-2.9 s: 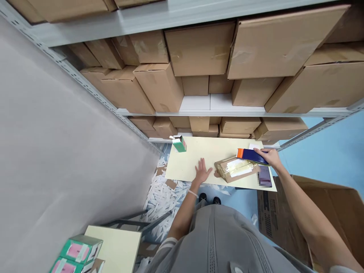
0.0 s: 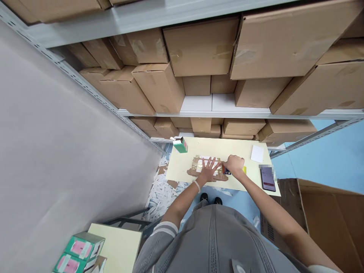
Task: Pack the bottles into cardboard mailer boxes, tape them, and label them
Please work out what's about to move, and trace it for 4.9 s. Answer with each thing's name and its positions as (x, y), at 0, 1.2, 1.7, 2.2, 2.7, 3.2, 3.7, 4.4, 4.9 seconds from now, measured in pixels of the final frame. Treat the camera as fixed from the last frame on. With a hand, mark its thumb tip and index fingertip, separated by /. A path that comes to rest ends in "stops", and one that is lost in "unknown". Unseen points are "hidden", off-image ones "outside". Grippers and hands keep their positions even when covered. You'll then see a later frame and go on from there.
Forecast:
small brown cardboard mailer box: (208, 168) (208, 170) (208, 174) (213, 162) (217, 159) (214, 162) (185, 186) outside outside
orange and blue tape dispenser: (232, 168) (239, 176) (239, 182) (239, 182) (239, 182) (239, 182) (239, 182) hidden hidden
left hand: (217, 181)/(220, 162) (221, 183)/(217, 161) (193, 164)/(190, 165) (188, 163)/(196, 160) (183, 158)/(194, 154) (184, 162)/(192, 157) (158, 209)/(160, 196) outside outside
right hand: (225, 161)/(230, 162) (233, 173)/(235, 170) unknown

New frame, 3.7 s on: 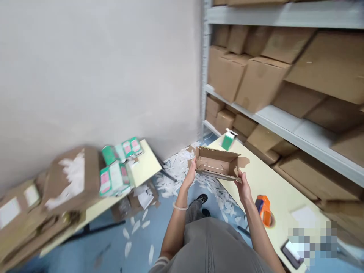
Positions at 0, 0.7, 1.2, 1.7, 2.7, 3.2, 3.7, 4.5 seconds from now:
small brown cardboard mailer box: (218, 165) (128, 194) (101, 183) (100, 172) (108, 171) stops
white packing paper: hidden hidden hidden hidden (62, 188) (20, 176) (72, 170) (75, 171)
left hand: (193, 159)/(196, 156) (81, 223)/(95, 204) (52, 202)/(70, 188) (64, 188)/(73, 181) (52, 191)/(62, 186) (15, 178)/(20, 171) (75, 173)/(79, 163) (76, 178)/(83, 177)
right hand: (244, 172)/(235, 166) (151, 179)/(152, 174) (123, 169)/(127, 166) (122, 159)/(127, 157) (120, 159)/(124, 158) (121, 160)/(126, 158) (118, 160)/(124, 158) (118, 161)/(123, 159)

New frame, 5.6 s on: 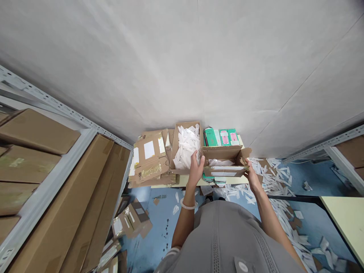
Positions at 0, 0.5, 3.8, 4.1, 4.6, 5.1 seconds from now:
small brown cardboard mailer box: (224, 162) (223, 162) outside outside outside outside
white packing paper: (221, 162) (222, 163) outside outside outside outside
left hand: (203, 157)/(198, 150) (211, 161)/(208, 153) outside outside outside outside
right hand: (249, 161)/(244, 157) (236, 162)/(237, 160) unknown

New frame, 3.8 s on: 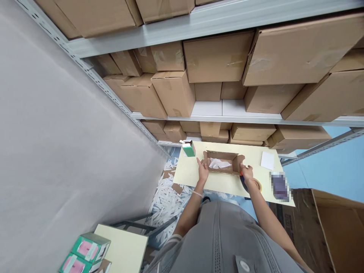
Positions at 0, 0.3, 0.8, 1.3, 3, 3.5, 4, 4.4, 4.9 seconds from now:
green and pink product carton: (189, 149) (189, 149) (189, 149) (189, 149) (189, 149) (189, 149) (189, 148) (186, 141) (216, 147)
left hand: (205, 164)/(197, 157) (206, 164)/(204, 153) (211, 167)/(206, 157) (215, 167)/(208, 155) (198, 159)/(192, 149) (190, 151)/(185, 145) (190, 153)/(189, 147) (185, 145)/(184, 140) (211, 150)/(208, 139)

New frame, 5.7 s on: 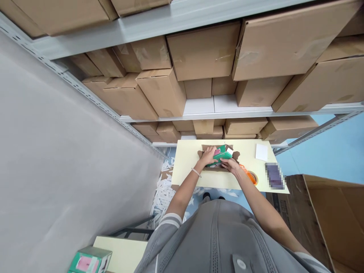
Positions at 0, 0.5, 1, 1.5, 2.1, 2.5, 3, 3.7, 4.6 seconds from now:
green and pink product carton: (220, 155) (218, 158) (218, 159) (217, 158) (215, 160) (217, 162) (215, 163) (214, 164) (217, 160)
left hand: (218, 162)/(218, 152) (215, 164)/(220, 155) (213, 166)/(220, 158) (212, 166)/(219, 158) (214, 164)/(222, 160) (213, 163)/(214, 161) (204, 163)/(196, 154) (204, 170)/(202, 161) (206, 161)/(206, 157)
right hand: (220, 159)/(222, 158) (230, 164)/(229, 161) unknown

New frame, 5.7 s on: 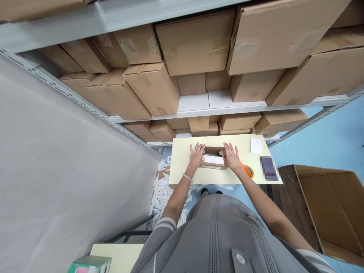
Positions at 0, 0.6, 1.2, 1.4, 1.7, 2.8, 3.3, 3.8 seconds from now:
orange and blue tape dispenser: (247, 172) (247, 172) (242, 170) (243, 169) (243, 168) (222, 163) (219, 160) (218, 159)
left hand: (201, 157)/(205, 145) (214, 168)/(213, 158) (213, 166)/(213, 158) (213, 167)/(214, 158) (213, 167)/(214, 158) (212, 158)/(211, 159) (209, 156)/(209, 158) (209, 154)/(208, 157)
right hand: (225, 157)/(224, 144) (222, 164)/(222, 154) (243, 177)/(244, 170) (239, 177)/(242, 173) (241, 171)/(241, 170) (230, 167)/(227, 164) (225, 157)/(225, 159) (221, 153)/(229, 158)

